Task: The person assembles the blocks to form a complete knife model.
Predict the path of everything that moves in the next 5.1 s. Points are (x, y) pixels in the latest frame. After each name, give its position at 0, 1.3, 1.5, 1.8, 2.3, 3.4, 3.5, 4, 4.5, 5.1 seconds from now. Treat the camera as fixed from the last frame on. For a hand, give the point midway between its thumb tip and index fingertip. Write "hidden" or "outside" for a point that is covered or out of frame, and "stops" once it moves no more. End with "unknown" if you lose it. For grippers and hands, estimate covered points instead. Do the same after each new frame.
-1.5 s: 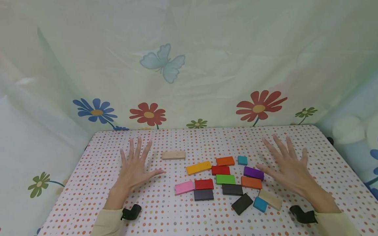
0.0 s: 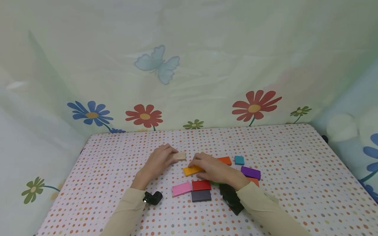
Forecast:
long yellow block: (195, 170) (198, 154) stops
orange block: (223, 161) (223, 161) (223, 161) (223, 161) (223, 161) (221, 158) (220, 156) (216, 153) stops
right hand: (201, 172) (204, 155) (202, 155) (201, 155) (207, 151) (226, 158) (225, 156) (221, 153) (221, 154) (233, 151)

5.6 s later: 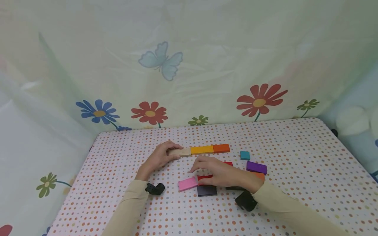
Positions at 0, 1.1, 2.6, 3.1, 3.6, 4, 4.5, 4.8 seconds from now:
pink block: (188, 184) (192, 180) (238, 146) stops
right hand: (204, 179) (198, 181) (245, 146) (243, 146) (228, 147) (214, 176) (214, 181) (212, 179)

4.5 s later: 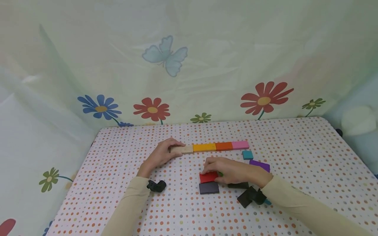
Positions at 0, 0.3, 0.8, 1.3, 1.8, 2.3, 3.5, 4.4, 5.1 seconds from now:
red block: (209, 177) (208, 175) (209, 169) (246, 142) (263, 144) (259, 144) stops
right hand: (216, 179) (214, 177) (215, 171) (252, 144) (269, 144) (265, 144) (253, 142) (232, 165) (233, 164)

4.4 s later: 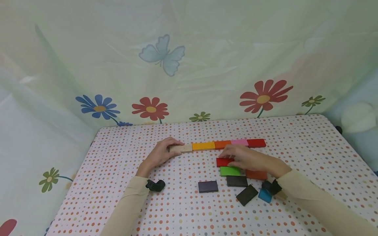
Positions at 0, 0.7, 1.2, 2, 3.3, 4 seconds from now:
red block: (225, 162) (226, 161) (229, 157) (228, 151) stops
right hand: (231, 164) (232, 163) (234, 160) (235, 154) (226, 158) (210, 190)

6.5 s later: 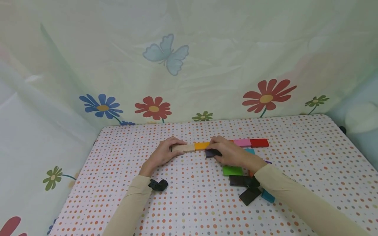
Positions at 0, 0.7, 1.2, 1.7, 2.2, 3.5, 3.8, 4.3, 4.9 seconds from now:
green block: (233, 170) (233, 170) (233, 170) (232, 169) (234, 163) (233, 159) stops
right hand: (219, 154) (228, 156) (239, 172) (238, 172) (239, 166) (240, 161) (240, 161) (238, 171) (242, 184)

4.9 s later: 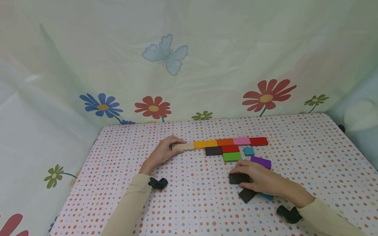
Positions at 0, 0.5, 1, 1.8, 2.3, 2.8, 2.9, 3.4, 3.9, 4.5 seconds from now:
black block: (239, 178) (227, 168) (215, 159) stops
right hand: (241, 182) (230, 170) (219, 161) (220, 161) (219, 160) (220, 160) (220, 158) (239, 166) (251, 199) (248, 197)

